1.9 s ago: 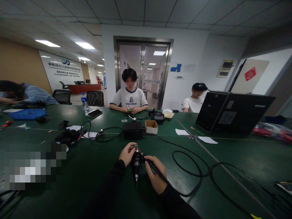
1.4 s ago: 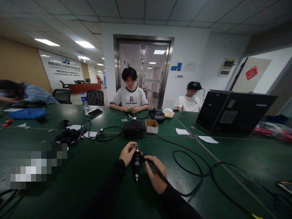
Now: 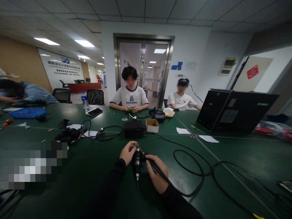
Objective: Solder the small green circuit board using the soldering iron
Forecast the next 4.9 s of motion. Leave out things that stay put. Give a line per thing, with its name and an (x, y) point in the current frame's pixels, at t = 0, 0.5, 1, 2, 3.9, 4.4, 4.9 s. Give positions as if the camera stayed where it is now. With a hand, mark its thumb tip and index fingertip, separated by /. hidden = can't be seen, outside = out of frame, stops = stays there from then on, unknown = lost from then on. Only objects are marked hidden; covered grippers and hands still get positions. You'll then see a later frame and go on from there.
black corded soldering iron: (151, 161) (151, 161) (150, 162) (154, 160) (160, 159) stops
black electric screwdriver with small green circuit board: (138, 161) (138, 161) (137, 162) (138, 161) hidden hidden (86, 178)
right hand: (148, 161)/(145, 158) (149, 161)/(146, 158) (148, 162)/(145, 159) (151, 159)/(148, 157) (156, 156)/(154, 156) stops

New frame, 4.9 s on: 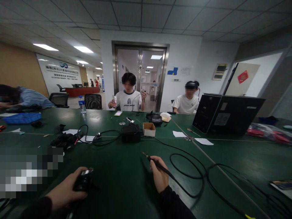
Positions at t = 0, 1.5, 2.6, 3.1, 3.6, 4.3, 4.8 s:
black corded soldering iron: (156, 163) (155, 162) (149, 164) stops
black electric screwdriver with small green circuit board: (81, 184) (136, 166) stops
left hand: (91, 186)/(92, 168) (137, 148)/(138, 152) (133, 152)/(135, 148) stops
right hand: (151, 160)/(151, 159) (151, 160)/(150, 159) (146, 164)/(144, 161) stops

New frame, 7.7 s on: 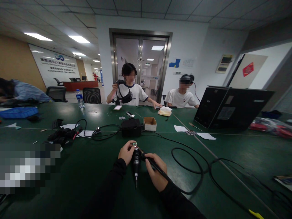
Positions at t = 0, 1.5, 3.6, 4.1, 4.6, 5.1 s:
black corded soldering iron: (150, 160) (158, 158) stops
black electric screwdriver with small green circuit board: (136, 161) (114, 168) (68, 188) (131, 164) (138, 160) (138, 161)
left hand: (134, 146)/(135, 143) (116, 172)/(117, 153) (79, 193)/(81, 169) (137, 166)/(133, 150) (137, 145)/(134, 141) (136, 144)/(137, 146)
right hand: (148, 160)/(145, 157) (154, 155)/(152, 153) stops

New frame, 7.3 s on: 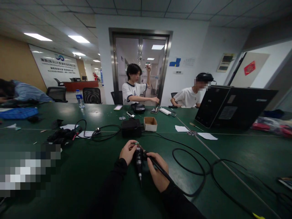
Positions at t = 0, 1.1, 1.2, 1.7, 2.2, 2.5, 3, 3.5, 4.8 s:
black corded soldering iron: (152, 160) (153, 161) (153, 161) (152, 162) (152, 161) (151, 161) (153, 161) (152, 161) (160, 157)
black electric screwdriver with small green circuit board: (139, 159) (139, 160) (139, 160) (139, 161) (139, 160) (139, 160) (139, 160) (139, 160) (130, 167)
left hand: (137, 146)/(136, 143) (137, 146)/(137, 143) (137, 146)/(137, 143) (137, 146)/(137, 143) (137, 146)/(137, 143) (137, 146)/(137, 143) (137, 146)/(137, 143) (137, 146)/(137, 143) (132, 172)/(131, 157)
right hand: (149, 159)/(146, 156) (150, 160)/(147, 157) (150, 160)/(147, 157) (149, 161)/(146, 159) (149, 161)/(146, 158) (149, 160)/(146, 158) (150, 160)/(148, 158) (150, 161)/(147, 158) (156, 153)/(155, 152)

